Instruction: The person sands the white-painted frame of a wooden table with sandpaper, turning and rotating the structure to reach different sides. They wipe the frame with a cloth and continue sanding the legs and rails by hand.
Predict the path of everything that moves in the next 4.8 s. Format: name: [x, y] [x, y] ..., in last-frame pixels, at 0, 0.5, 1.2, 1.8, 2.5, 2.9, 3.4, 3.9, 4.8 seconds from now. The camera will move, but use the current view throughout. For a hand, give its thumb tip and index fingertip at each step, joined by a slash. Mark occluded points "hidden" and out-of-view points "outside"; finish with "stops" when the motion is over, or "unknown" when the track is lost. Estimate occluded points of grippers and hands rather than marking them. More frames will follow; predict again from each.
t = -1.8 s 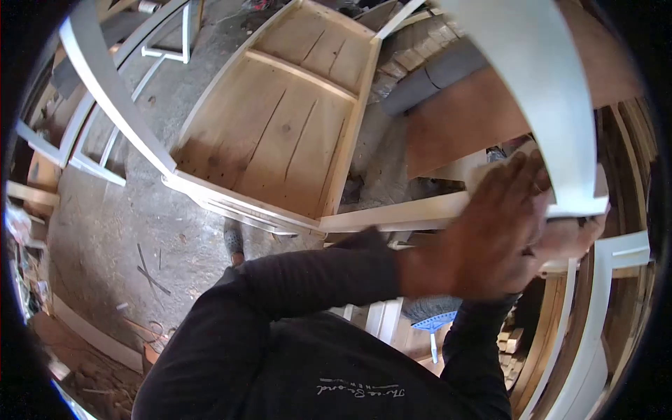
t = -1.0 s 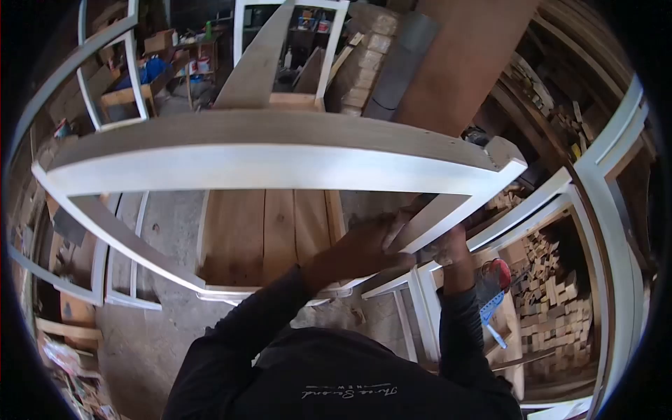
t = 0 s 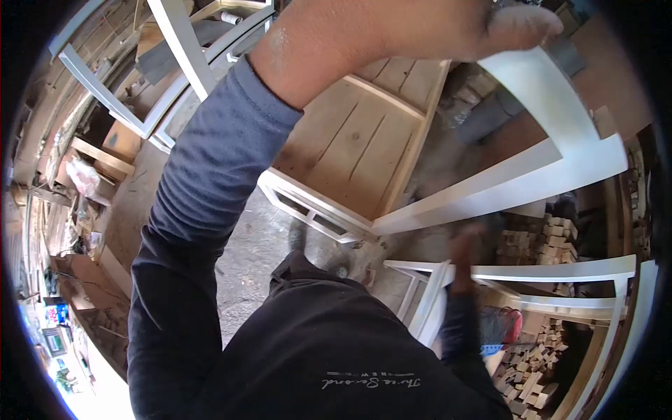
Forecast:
white-painted wooden table frame: [352, 147] [352, 147] [343, 136] [319, 91] [303, 132] [296, 118] [312, 117] stops
sheet of sandpaper: [469, 228] [395, 214] [413, 188] [447, 134] [437, 166] [427, 5] [358, 202] [341, 204] [344, 233]
left hand: [546, 29]/outside [539, 12]/outside [297, 199]/[308, 199] [284, 183]/[293, 183] [263, 172]/[268, 164] [302, 180]/[326, 186] [299, 272]/[300, 260] [279, 208]/[289, 198] [338, 167]/[353, 174]
right hand: [446, 227]/[450, 210] [396, 237]/[395, 208] [432, 235]/[436, 225] [451, 193]/[492, 161] [386, 217]/[410, 169] [382, 172]/[426, 63] [332, 220]/[353, 159] [326, 232]/[336, 189] [315, 240]/[345, 227]

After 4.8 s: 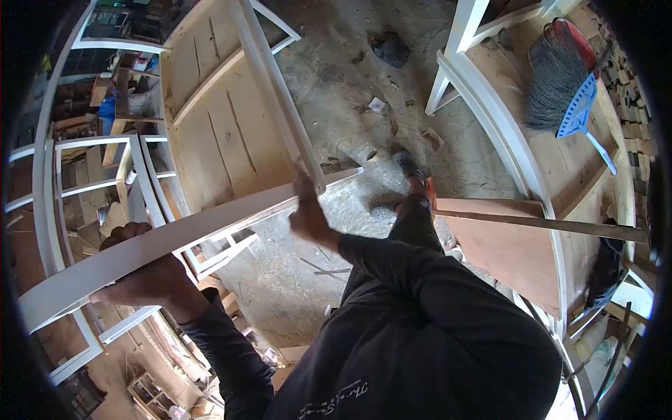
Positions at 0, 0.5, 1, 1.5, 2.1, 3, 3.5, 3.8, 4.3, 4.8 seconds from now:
sheet of sandpaper: [304, 176] [304, 178] [178, 218] [55, 270] hidden hidden hidden [233, 197] [290, 186] [271, 98]
left hand: [92, 289]/[126, 239] [98, 289]/[122, 238] [101, 222]/[122, 236] [104, 238]/[124, 212] [112, 220]/[131, 189] [216, 207]/[217, 189] [146, 299]/[150, 250] [63, 331]/[50, 284] [235, 216]/[221, 210] [92, 223]/[85, 226]
right hand: [297, 211]/[295, 174] [303, 215]/[296, 171] [202, 267]/[152, 229] [101, 324]/[47, 291] unknown

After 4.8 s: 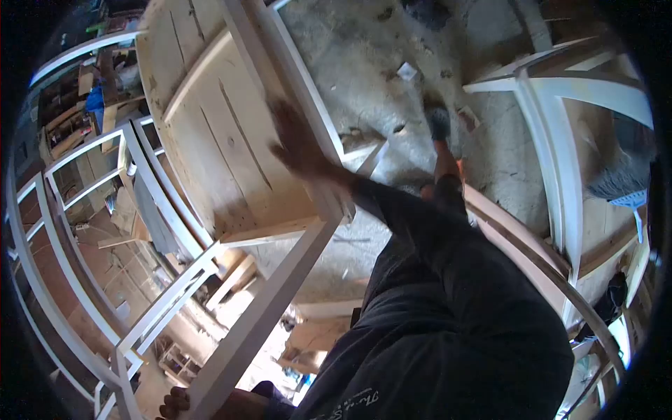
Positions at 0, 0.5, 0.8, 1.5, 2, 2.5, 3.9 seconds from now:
sheet of sandpaper: [284, 115] [331, 203] [323, 181] [337, 207] [332, 182] [267, 66] [280, 86]
left hand: outside/[152, 410] [155, 411]/[139, 387] [169, 415]/[149, 389] [165, 416]/[149, 391] [171, 397]/[157, 373] [178, 394]/[164, 371] [221, 15]/[212, 13]
right hand: [268, 146]/[274, 105] [312, 229]/[312, 179] [316, 237]/[323, 186] [337, 222]/[329, 198] [338, 207]/[335, 187] [251, 81]/[253, 55] [262, 107]/[274, 69]

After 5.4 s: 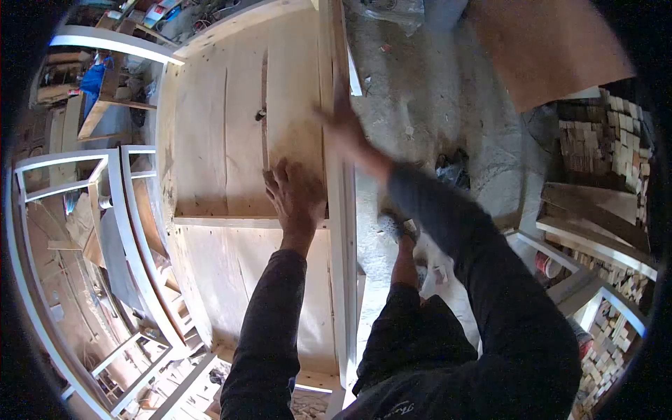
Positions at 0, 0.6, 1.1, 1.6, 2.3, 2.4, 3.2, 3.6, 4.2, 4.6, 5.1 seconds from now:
sheet of sandpaper: [341, 103] [342, 63] outside outside [363, 72] [352, 59] [327, 36] [330, 5] [330, 8] outside outside
left hand: [313, 181]/[291, 162] [301, 65]/[289, 57] [306, 45]/[283, 40] [292, 61]/[275, 46] [284, 63]/[275, 51] [279, 74]/[269, 61] [290, 60]/[279, 46] [300, 51]/[284, 38] [302, 51]/[281, 41] [307, 67]/[283, 54] [311, 54]/[287, 42]
right hand: [309, 106]/[333, 72] [331, 83]/[333, 71] [336, 28]/[341, 22] [331, 14]/[339, 1] [336, 66]/[338, 46] [330, 57]/[332, 39] [323, 54]/[321, 39] [314, 35]/[312, 24] [319, 30]/[319, 19] outside outside

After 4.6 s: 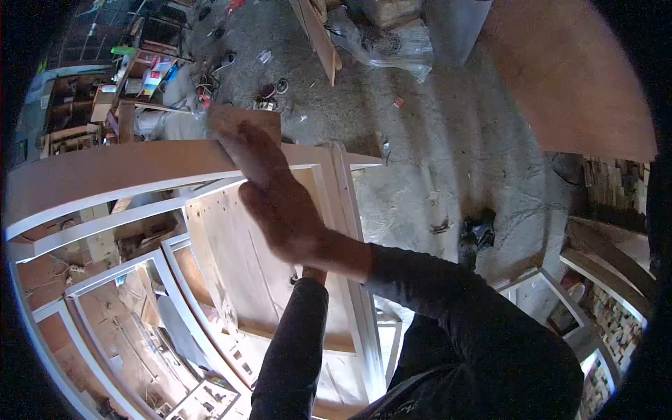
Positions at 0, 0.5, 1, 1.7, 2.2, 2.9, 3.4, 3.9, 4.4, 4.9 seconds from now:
sheet of sandpaper: [247, 128] [206, 136] [97, 155] hidden hidden [34, 181] hidden hidden [236, 143] [104, 166]
left hand: [322, 223]/[296, 212] [324, 224]/[296, 211] [312, 227]/[281, 219] [84, 222]/[117, 199] [131, 225]/[159, 201] unknown
right hand: [257, 184]/[247, 132] [207, 199]/[185, 132] [131, 230]/[79, 155] unknown

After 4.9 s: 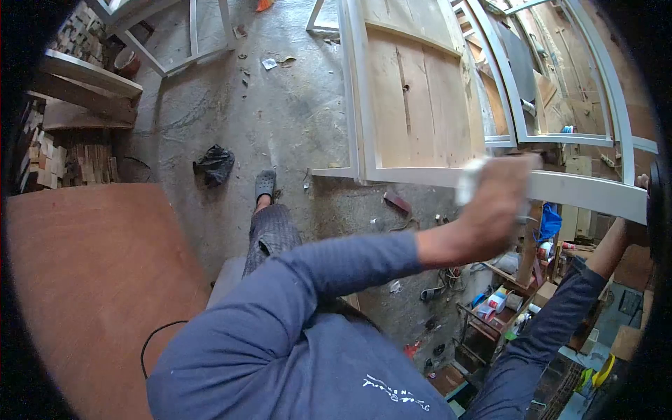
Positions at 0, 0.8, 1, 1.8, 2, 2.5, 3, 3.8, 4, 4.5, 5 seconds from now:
sheet of sandpaper: [488, 184] [397, 154] [525, 148] [522, 184] [394, 152] [555, 155] [571, 173] [642, 187] [649, 170] hidden hidden
left hand: [506, 204]/[529, 160] [403, 181]/[419, 165] [510, 177]/[559, 146] [506, 200]/[538, 174] [394, 166]/[417, 157] [535, 183]/[588, 167] [544, 176]/[587, 187] unknown

